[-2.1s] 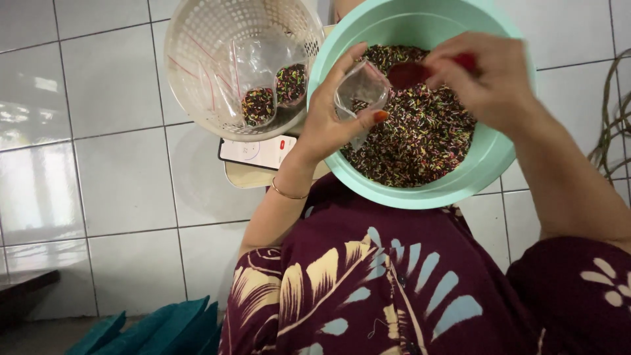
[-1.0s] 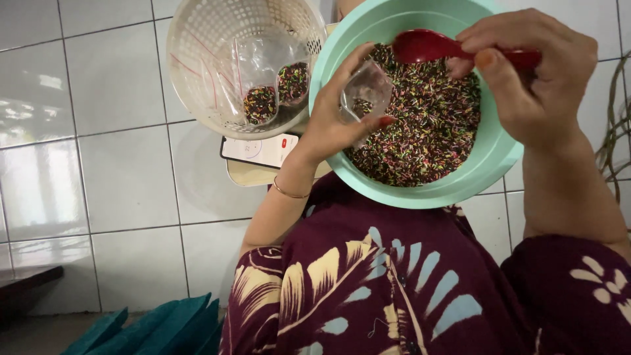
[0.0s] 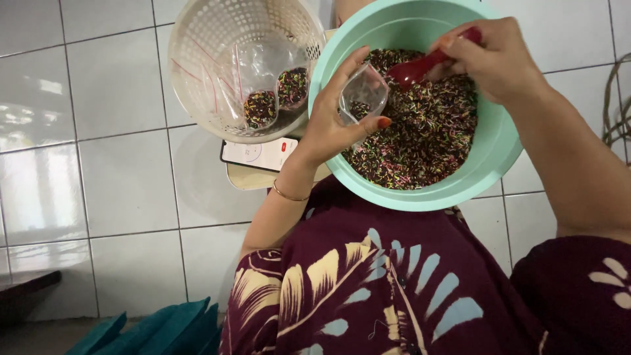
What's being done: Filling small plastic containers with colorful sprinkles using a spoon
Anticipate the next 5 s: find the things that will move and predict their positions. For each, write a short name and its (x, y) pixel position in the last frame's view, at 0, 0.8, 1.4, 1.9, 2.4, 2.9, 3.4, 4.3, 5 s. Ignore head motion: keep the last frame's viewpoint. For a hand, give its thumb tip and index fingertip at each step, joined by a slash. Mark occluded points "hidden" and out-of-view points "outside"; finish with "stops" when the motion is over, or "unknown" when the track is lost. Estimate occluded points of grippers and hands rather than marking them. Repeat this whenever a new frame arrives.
red plastic spoon: (434, 60) (433, 86) (455, 90) (465, 60) (419, 95) (485, 55) (446, 74) (468, 72) (430, 98)
left hand: (387, 120)/(368, 50) (386, 119)/(365, 49) (391, 125)/(372, 52) (393, 125)/(370, 51) (395, 131)/(377, 53) (393, 127)/(374, 52) (393, 119)/(372, 50) (391, 124)/(374, 51) (394, 124)/(373, 49)
right hand: (441, 43)/(434, 49) (436, 79)/(428, 80) (466, 75)/(455, 83) (475, 51)/(464, 48) (420, 88)/(412, 89) (510, 33)/(491, 39) (451, 69)/(444, 71) (484, 56)/(472, 60) (434, 91)/(427, 93)

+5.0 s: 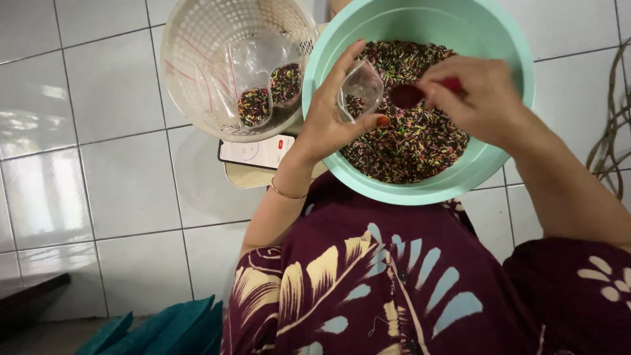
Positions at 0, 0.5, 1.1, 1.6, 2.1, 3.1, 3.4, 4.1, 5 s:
red plastic spoon: (424, 91) (445, 92) (437, 61) (434, 115) (409, 127) (438, 93) (411, 125) (468, 86) (414, 123)
small clear zip bag: (360, 95) (359, 96) (360, 96) (360, 110) (358, 114) (360, 109) (362, 109) (364, 109) (359, 109)
left hand: (386, 119)/(363, 43) (387, 119)/(363, 44) (388, 120)/(362, 48) (391, 132)/(363, 63) (386, 135)/(361, 68) (392, 131)/(356, 59) (393, 129)/(358, 60) (395, 129)/(362, 59) (390, 132)/(359, 60)
right hand: (428, 84)/(421, 86) (453, 78)/(443, 85) (464, 48)/(446, 48) (437, 111)/(432, 111) (411, 121)/(406, 124) (447, 87)/(439, 83) (414, 120)/(408, 119) (495, 81)/(480, 72) (419, 120)/(413, 115)

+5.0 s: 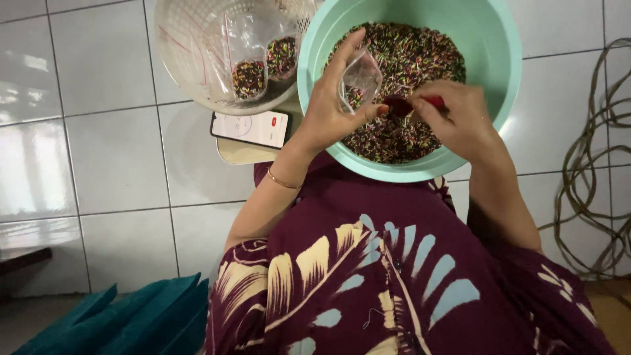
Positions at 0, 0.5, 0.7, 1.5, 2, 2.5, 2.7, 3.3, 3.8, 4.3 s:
red plastic spoon: (411, 105) (439, 91) (445, 90) (460, 79) (440, 72) (398, 114) (418, 112) (428, 77) (405, 116) (437, 113)
right hand: (416, 101)/(410, 97) (452, 83)/(443, 85) (463, 78)/(450, 83) (489, 71)/(473, 73) (462, 88)/(449, 80) (399, 117)/(394, 116) (422, 108)/(415, 106) (459, 81)/(446, 76) (410, 118)/(404, 114) (456, 103)/(439, 108)

